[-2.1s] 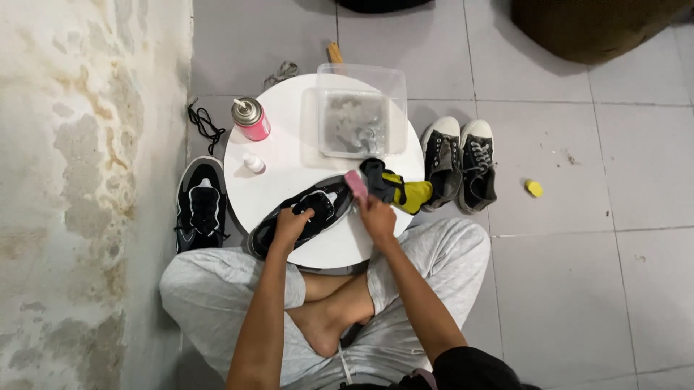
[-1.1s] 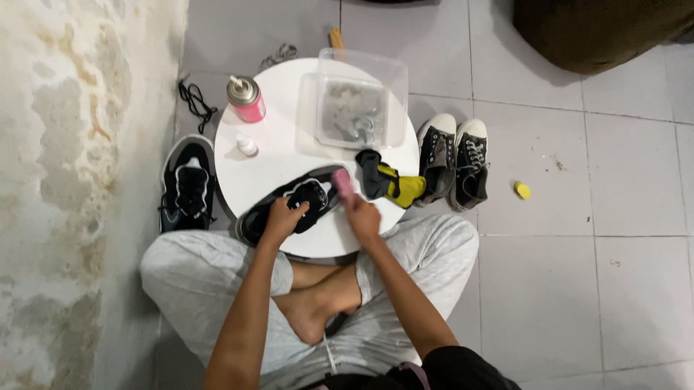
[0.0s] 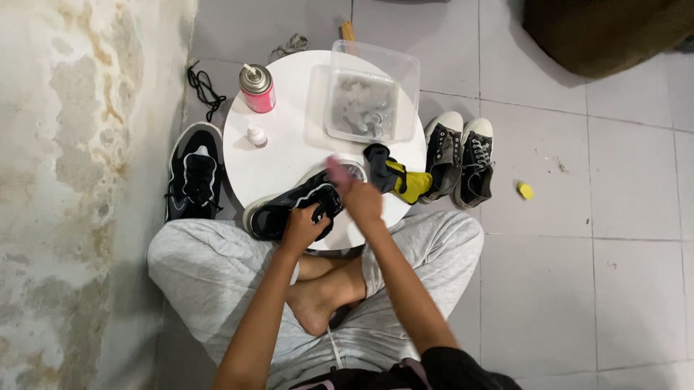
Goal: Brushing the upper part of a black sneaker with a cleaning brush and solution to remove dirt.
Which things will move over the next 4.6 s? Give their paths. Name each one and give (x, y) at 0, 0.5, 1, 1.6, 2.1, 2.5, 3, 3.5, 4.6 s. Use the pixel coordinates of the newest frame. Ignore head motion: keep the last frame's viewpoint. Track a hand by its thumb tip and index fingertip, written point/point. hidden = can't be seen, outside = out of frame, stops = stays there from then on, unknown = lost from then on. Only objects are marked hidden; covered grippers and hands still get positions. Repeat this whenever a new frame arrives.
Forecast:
pink cleaning brush: (343, 179) (362, 169) (369, 175) (344, 205) (348, 184) (329, 176) (330, 174) (344, 188) (354, 188)
left hand: (323, 213)/(319, 221) (323, 213)/(320, 221) (322, 205)/(317, 210) (317, 194)/(313, 200) (316, 196)/(312, 199) (316, 196)/(315, 200) (317, 196)/(314, 202) (318, 196)/(315, 201) (321, 204)/(314, 198)
right hand: (344, 185)/(351, 195) (355, 174)/(365, 187) (366, 180)/(376, 192) (343, 211)/(354, 212) (346, 193)/(354, 198) (322, 175)/(339, 186) (326, 177)/(341, 183) (350, 193)/(355, 197) (350, 193)/(354, 203)

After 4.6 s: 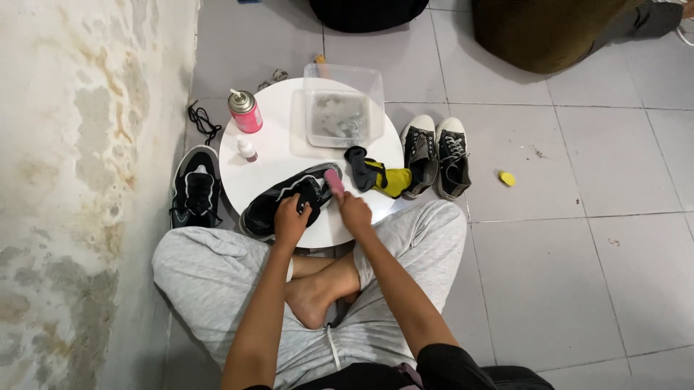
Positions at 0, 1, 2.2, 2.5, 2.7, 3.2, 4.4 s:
pink cleaning brush: (337, 187) (350, 205) (331, 198) (326, 199) (345, 195) (347, 196) (342, 193)
left hand: (306, 202)/(300, 198) (306, 200)/(296, 194) (303, 189)/(294, 188) stops
right hand: (333, 190)/(340, 202) (353, 214)/(359, 210) (334, 209)/(327, 191) (325, 209)/(320, 197) (345, 206)/(350, 206) (350, 205)/(348, 185) (344, 204)/(343, 184)

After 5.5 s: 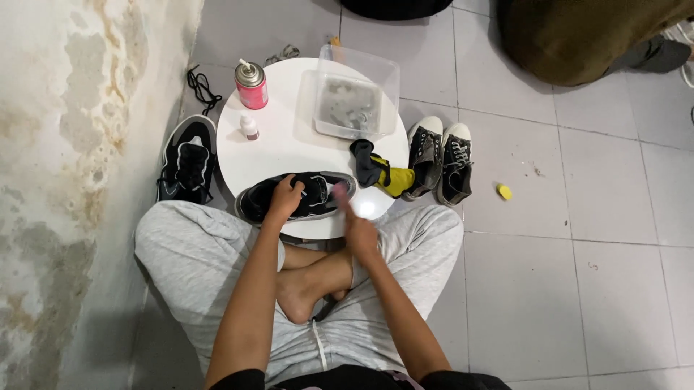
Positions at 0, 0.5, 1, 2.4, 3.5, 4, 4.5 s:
pink cleaning brush: (344, 200) (325, 209) (339, 195) (342, 156) stops
yellow and grey cloth: (381, 170) (381, 170) (381, 170) (388, 173) (386, 188) (366, 196) (373, 192)
left hand: (302, 181)/(293, 175) (298, 174)/(288, 171) (302, 173)/(292, 172) (312, 202)/(316, 194) (309, 211)/(313, 205) stops
right hand: (345, 217)/(339, 195) (319, 225)/(334, 195) (338, 221)/(338, 188) (362, 156)/(362, 142) (369, 170)/(366, 168) (321, 189)/(334, 183) (351, 168)/(351, 175)

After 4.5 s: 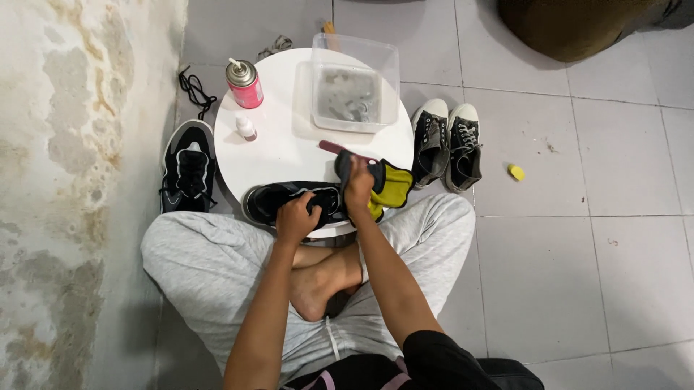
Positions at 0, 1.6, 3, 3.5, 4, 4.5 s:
pink cleaning brush: (340, 151) (340, 151) (340, 151) (340, 151) (338, 147) (327, 162)
yellow and grey cloth: (376, 183) (396, 193) (367, 189) (380, 184) (382, 166) (382, 166)
left hand: (314, 205)/(314, 199) (301, 185)/(302, 182) (291, 175)/(299, 182) (301, 207)/(292, 195) (285, 188)/(285, 194) (273, 176)/(284, 197)
right hand: (352, 160)/(353, 167) (420, 207)/(414, 202) (336, 202)/(348, 195) (371, 181)/(370, 178) (340, 159)/(350, 146) (337, 168)/(336, 167)

